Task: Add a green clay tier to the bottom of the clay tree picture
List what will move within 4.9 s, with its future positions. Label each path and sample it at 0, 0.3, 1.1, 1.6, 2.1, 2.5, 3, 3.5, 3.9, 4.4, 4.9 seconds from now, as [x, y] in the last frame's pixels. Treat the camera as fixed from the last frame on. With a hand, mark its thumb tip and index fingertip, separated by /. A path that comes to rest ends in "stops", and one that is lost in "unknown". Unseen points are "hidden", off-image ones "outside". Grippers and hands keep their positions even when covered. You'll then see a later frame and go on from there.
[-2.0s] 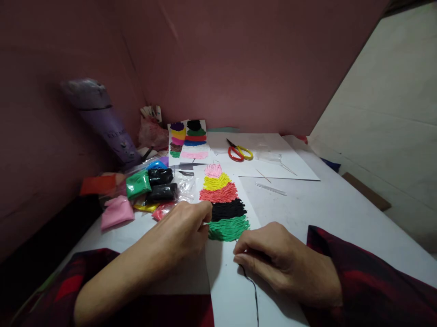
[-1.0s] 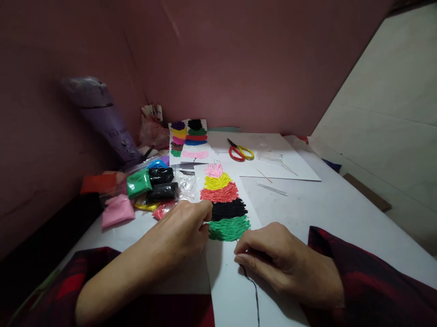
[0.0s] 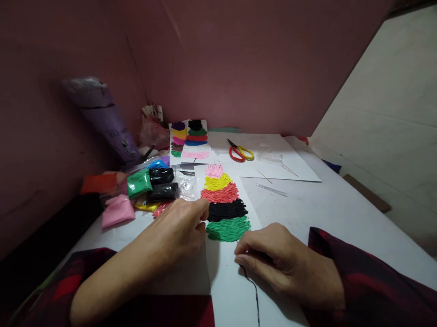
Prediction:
bunch of thin texturing sticks: [203, 222] [208, 228] [205, 223] [205, 224] [205, 224] [203, 220] [203, 220] [203, 221] [201, 220] [213, 214] [211, 230]
left hand: [193, 226]/[195, 229] [197, 232]/[199, 236] [195, 227]/[198, 231] [196, 231]/[198, 234] [196, 229]/[199, 232] [194, 226]/[196, 228] [193, 226]/[195, 229] [192, 227]/[195, 229] [190, 225]/[192, 228] [209, 208]/[210, 216] [210, 222]/[210, 229]
right hand: [240, 259]/[237, 266] [240, 259]/[239, 266] [240, 259]/[237, 266] [240, 258]/[238, 266] [240, 259]/[237, 267] [240, 259]/[238, 267] [240, 259]/[238, 267] [239, 259]/[238, 266] [240, 260]/[238, 267] [243, 273]/[239, 279] [243, 274]/[239, 279]

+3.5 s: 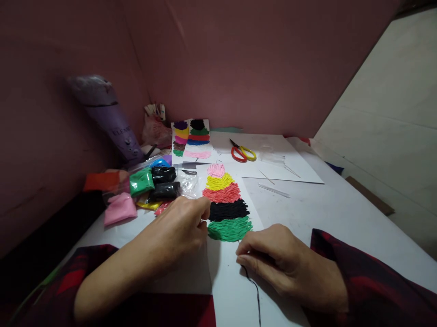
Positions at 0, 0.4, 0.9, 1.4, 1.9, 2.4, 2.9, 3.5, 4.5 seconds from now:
bunch of thin texturing sticks: [205, 221] [203, 219] [216, 214] [213, 229] [218, 226] [220, 225] [217, 228] [211, 226] [210, 202]
left hand: [194, 226]/[197, 228] [192, 224]/[194, 227] [212, 207]/[212, 215] [212, 221]/[212, 229] [214, 228]/[216, 232] [214, 228]/[217, 232] [209, 229]/[213, 233] [200, 229]/[202, 234] [205, 193]/[207, 195]
right hand: [241, 259]/[239, 266] [242, 260]/[240, 267] [245, 273]/[241, 279] stops

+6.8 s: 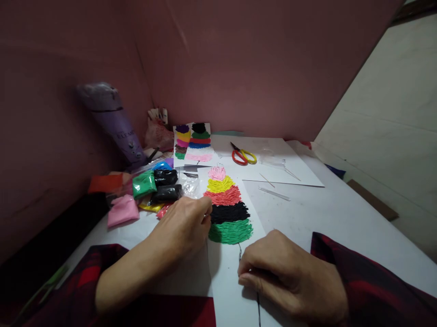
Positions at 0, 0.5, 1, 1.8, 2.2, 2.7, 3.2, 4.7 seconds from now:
bunch of thin texturing sticks: hidden [207, 211] [213, 214] [234, 214] hidden hidden hidden hidden
single wooden toothpick: [267, 182] [267, 182] [267, 182] [267, 182] [267, 182] [270, 180] [267, 191] [240, 216]
left hand: [201, 216]/[202, 222] [203, 207]/[203, 216] [208, 207]/[205, 219] [225, 212]/[226, 225] [231, 261]/[239, 294] [256, 282]/[256, 304] [243, 237]/[249, 235] [213, 236]/[212, 250]
right hand: [243, 273]/[242, 280] [244, 275]/[241, 283] [245, 306]/[264, 305] [262, 215]/[255, 210] [288, 178]/[283, 178] [275, 176]/[269, 177] [260, 198]/[262, 207] [242, 217]/[243, 223]

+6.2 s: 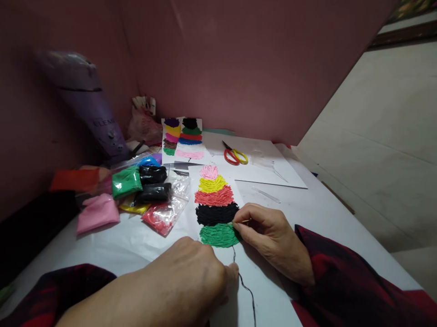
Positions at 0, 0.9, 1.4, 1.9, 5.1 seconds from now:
single wooden toothpick: [239, 223] [238, 228] [238, 229] [240, 228] [246, 230]
left hand: [226, 282]/[234, 305] [208, 289]/[219, 305] unknown
right hand: [239, 224]/[235, 231] [239, 228]/[236, 235] [240, 229]/[237, 237] [240, 231]/[237, 238] [242, 234]/[241, 241]

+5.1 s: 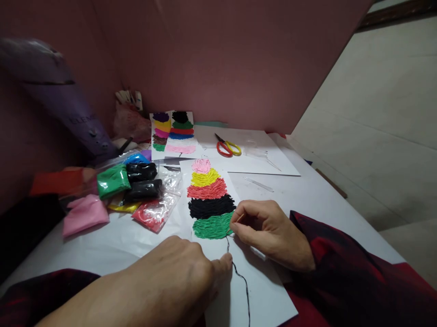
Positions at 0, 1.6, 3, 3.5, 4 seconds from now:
single wooden toothpick: [237, 221] [237, 221] [237, 226] [238, 225] [263, 176]
right hand: [234, 226]/[233, 232] [234, 227]/[232, 234] [234, 231]/[235, 239] [233, 230]/[235, 238] [259, 174]/[256, 174]

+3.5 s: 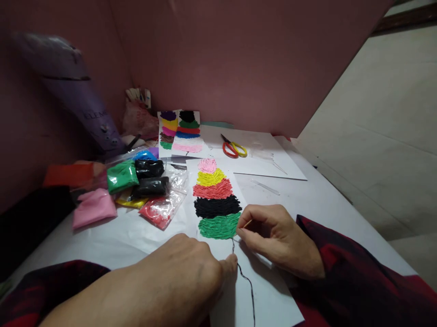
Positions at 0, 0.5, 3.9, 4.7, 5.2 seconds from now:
bunch of thin texturing sticks: hidden hidden [223, 195] [249, 233] [247, 234]
single wooden toothpick: [245, 225] [273, 177] hidden [265, 176] [265, 176]
right hand: [240, 230]/[242, 238] [267, 175]/[263, 176] [258, 209]/[246, 196] [252, 219]/[262, 233] [252, 223]/[258, 230]

